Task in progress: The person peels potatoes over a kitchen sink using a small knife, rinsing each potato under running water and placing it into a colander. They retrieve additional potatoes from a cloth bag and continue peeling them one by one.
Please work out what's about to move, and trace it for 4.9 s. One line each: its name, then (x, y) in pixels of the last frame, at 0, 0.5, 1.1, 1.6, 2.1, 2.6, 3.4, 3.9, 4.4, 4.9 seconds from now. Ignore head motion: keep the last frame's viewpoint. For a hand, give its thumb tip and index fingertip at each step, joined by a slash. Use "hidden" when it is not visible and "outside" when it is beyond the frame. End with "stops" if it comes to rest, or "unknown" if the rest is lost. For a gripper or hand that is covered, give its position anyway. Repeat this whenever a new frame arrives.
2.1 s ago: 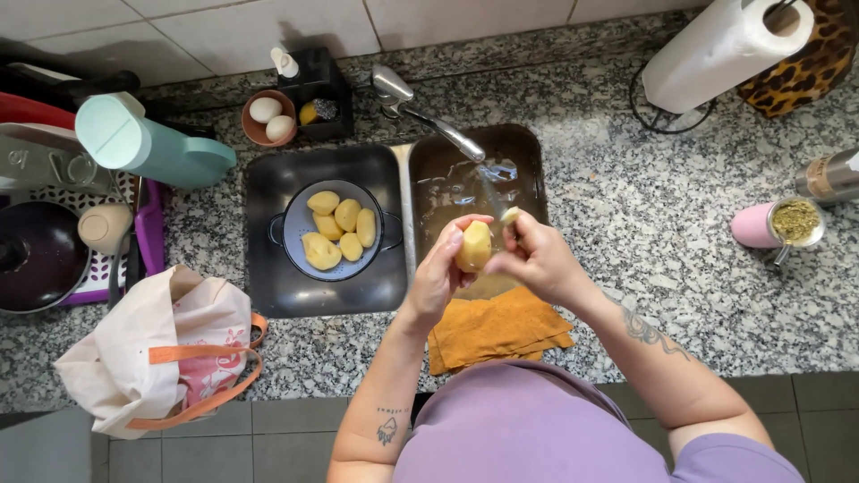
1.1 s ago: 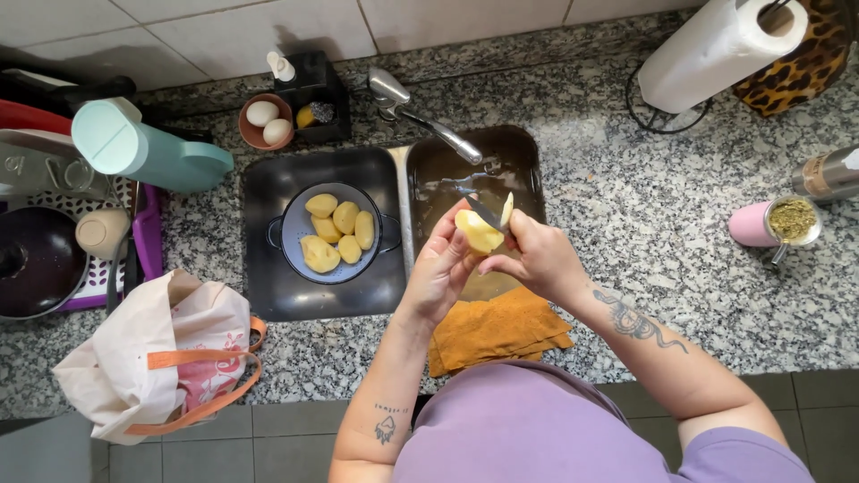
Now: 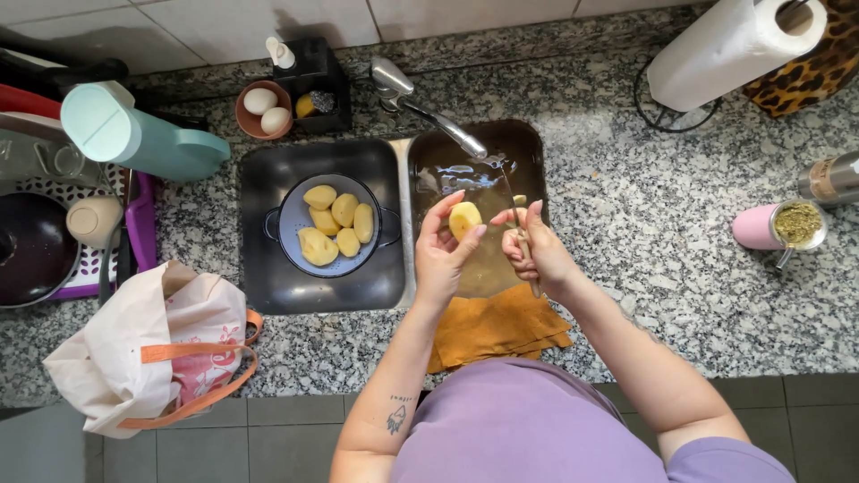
small kitchen knife: (517, 221) (551, 232) (569, 219) (571, 221) (537, 218) (504, 240) (494, 247) (513, 227) (511, 235) (492, 234)
small peeled potato: (464, 220) (391, 211) (335, 231) stops
round potato: hidden hidden hidden hidden (483, 213) (488, 264) (488, 249) (470, 244) (492, 253) (493, 233)
left hand: (484, 228)/(457, 194) (410, 217)/(381, 197) (472, 217)/(457, 182) (524, 213)/(518, 181) (502, 235)/(480, 192) (506, 290)/(497, 237) (501, 274)/(493, 218) (507, 267)/(470, 222) (481, 263)/(481, 219) (490, 242)/(484, 203)
right hand: (537, 199)/(496, 222) (549, 207)/(529, 215) (562, 221)/(549, 229) (562, 225)/(553, 232) (525, 238)/(538, 244) (488, 289)/(524, 254) (502, 261)/(529, 258) (503, 247)/(507, 255) (484, 293)/(527, 257) (490, 262)/(524, 248)

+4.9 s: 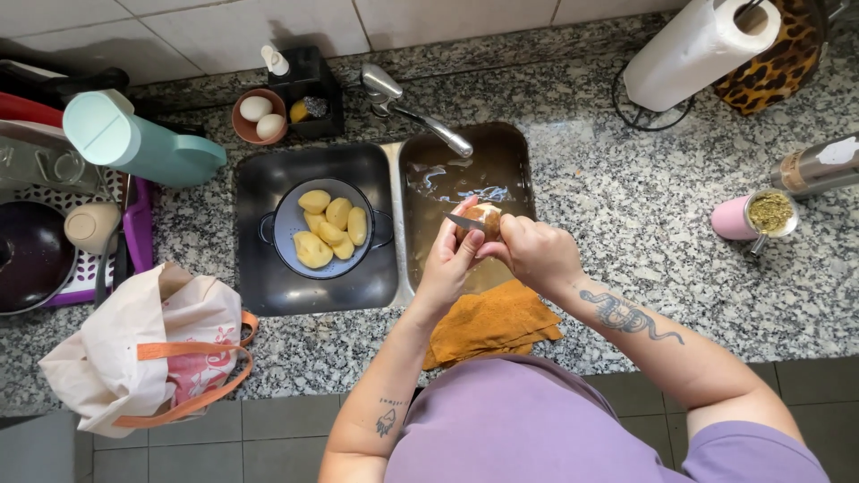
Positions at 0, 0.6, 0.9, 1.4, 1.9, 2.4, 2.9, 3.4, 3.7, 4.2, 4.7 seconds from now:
small kitchen knife: (481, 227) (496, 207) (493, 210) (495, 195) (505, 203) (491, 208) (502, 195) (498, 198) (483, 213) (504, 215) (491, 218)
round potato: (481, 224) (484, 223) (481, 217) (483, 212) (486, 228) (485, 224) (491, 213) (490, 216) (482, 205) (465, 205) (484, 246)
left hand: (478, 232)/(471, 197) (484, 246)/(463, 208) (482, 239)/(452, 211) (457, 218)/(464, 189) (491, 260)/(480, 198) (490, 253)/(473, 204) (486, 240)/(472, 187) (485, 235)/(474, 191) (476, 226)/(465, 192) (465, 223)/(447, 184) (476, 276)/(477, 216)
right hand: (478, 253)/(511, 239) (480, 258)/(515, 236) (484, 247)/(517, 234) (504, 219)/(514, 217) (482, 265)/(522, 224) (487, 248)/(521, 232) (511, 208)/(515, 219) (483, 256)/(525, 220) (489, 230)/(517, 228) (521, 201)/(520, 248) (481, 285)/(519, 243)

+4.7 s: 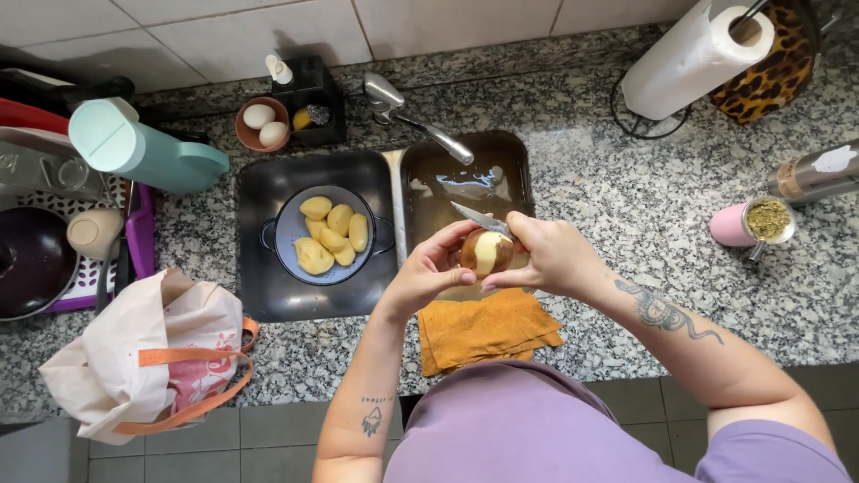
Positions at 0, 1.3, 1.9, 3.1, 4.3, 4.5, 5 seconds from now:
small kitchen knife: (493, 224) (496, 211) (483, 227) (498, 203) (480, 224) (480, 229) (491, 199)
round potato: (486, 252) (488, 236) (480, 219) (485, 221) (487, 217) (482, 223) (479, 229)
left hand: (477, 281)/(478, 223) (481, 265)/(476, 211) (482, 242)/(468, 199) (464, 232)/(463, 217) (490, 237)/(468, 197) (492, 246)/(471, 189) (492, 257)/(474, 194)
right hand: (482, 291)/(520, 249) (482, 273)/(521, 236) (487, 244)/(515, 236) (504, 227)/(519, 220) (491, 238)/(520, 230) (491, 242)/(519, 233) (485, 240)/(512, 240)

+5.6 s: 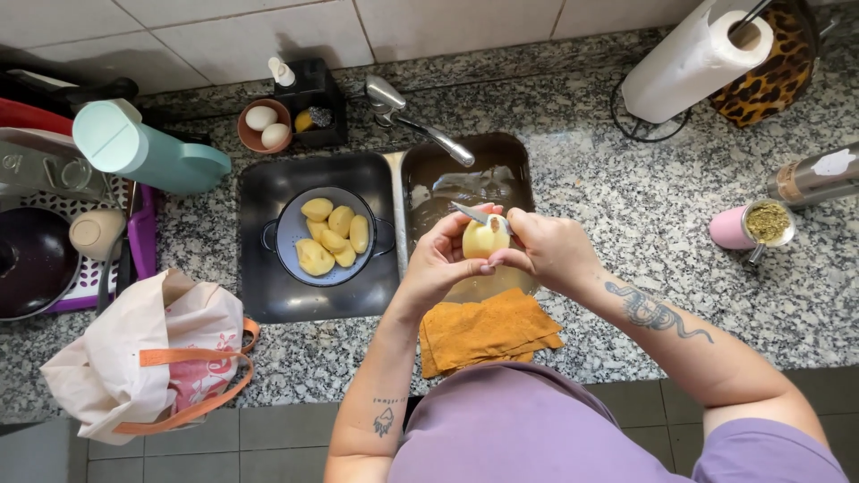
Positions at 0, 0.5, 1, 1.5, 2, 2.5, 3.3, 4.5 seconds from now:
small kitchen knife: (485, 219) (501, 206) (497, 212) (490, 219) (484, 224) (484, 217) (480, 234) (481, 215)
left hand: (500, 267)/(490, 200) (484, 262)/(478, 201) (479, 273)/(486, 210) (484, 256)/(480, 198) (481, 241)/(469, 201) (461, 271)/(464, 212) (473, 243)/(472, 207) (476, 222)/(475, 210)
right hand: (486, 266)/(517, 238) (491, 274)/(521, 236) (483, 289)/(517, 238) (486, 267)/(521, 239) (487, 252)/(522, 238) (483, 276)/(515, 247) (482, 259)/(511, 243) (474, 268)/(516, 233)

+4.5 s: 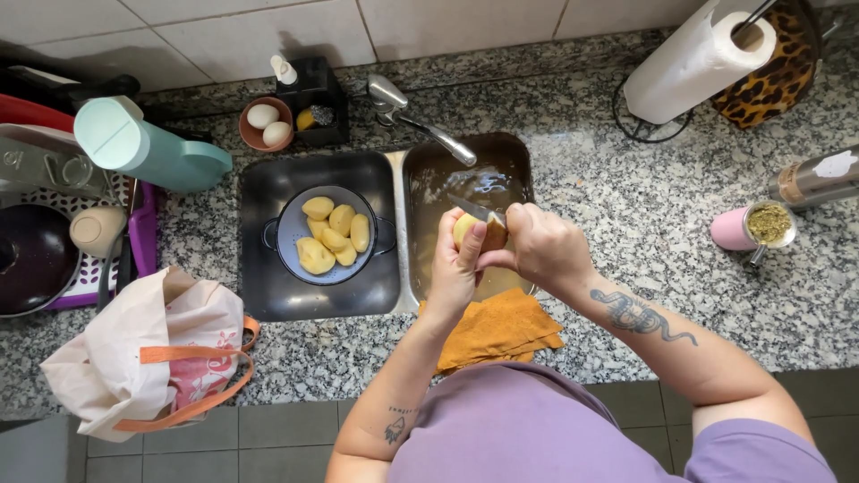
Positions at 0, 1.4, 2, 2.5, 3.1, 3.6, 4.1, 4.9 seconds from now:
small kitchen knife: (483, 215) (496, 200) (476, 206) (491, 190) (473, 229) (471, 225) (473, 237) (500, 198)
round potato: (478, 233) (484, 227) (477, 217) (472, 214) (484, 251) (481, 248) (479, 242) (479, 237)
left hand: (478, 222)/(477, 210) (475, 244)/(475, 202) (473, 237)/(462, 199) (459, 228)/(459, 191) (454, 229)/(496, 248) (452, 223)/(491, 251) (454, 219)/(491, 216) (469, 258)/(475, 205)
right hand: (476, 268)/(518, 233) (482, 274)/(520, 223) (479, 255)/(514, 233) (496, 219)/(503, 230) (485, 296)/(516, 235) (481, 291)/(511, 234) (482, 283)/(514, 245) (486, 274)/(506, 232)

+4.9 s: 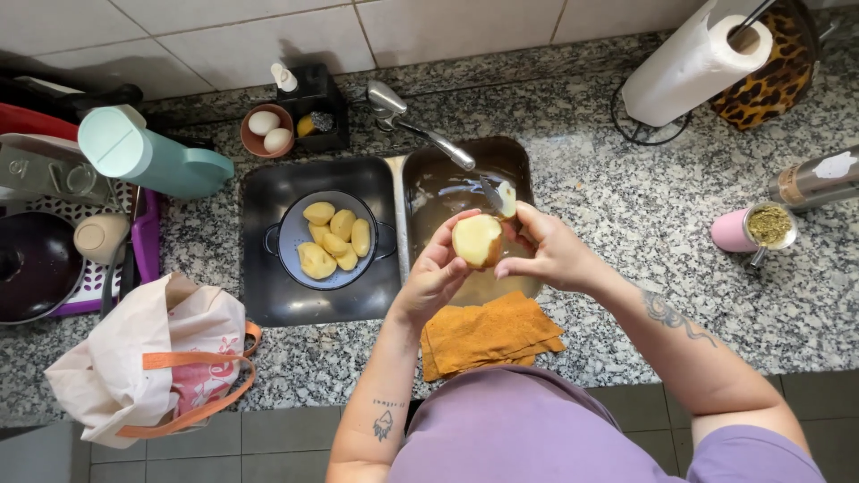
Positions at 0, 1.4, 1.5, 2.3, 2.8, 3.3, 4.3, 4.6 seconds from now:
small kitchen knife: (497, 201) (488, 218) (486, 221) (536, 243) (527, 244) (524, 251) (506, 284) (511, 287)
round potato: (476, 240) (483, 230) (481, 226) (439, 235) (451, 245) (342, 233) stops
left hand: (467, 261)/(472, 208) (479, 254)/(469, 208) (478, 248)/(467, 207) (448, 226)/(433, 223) (459, 234)/(453, 233) (342, 219)/(338, 219) (477, 343)/(473, 325) (474, 346)/(473, 328)
right hand: (484, 277)/(503, 235) (479, 271)/(514, 239) (480, 265)/(514, 241) (540, 236)/(535, 268) (526, 235)/(527, 268) (523, 243)/(522, 275) (499, 295)/(513, 307) (505, 299)/(517, 311)

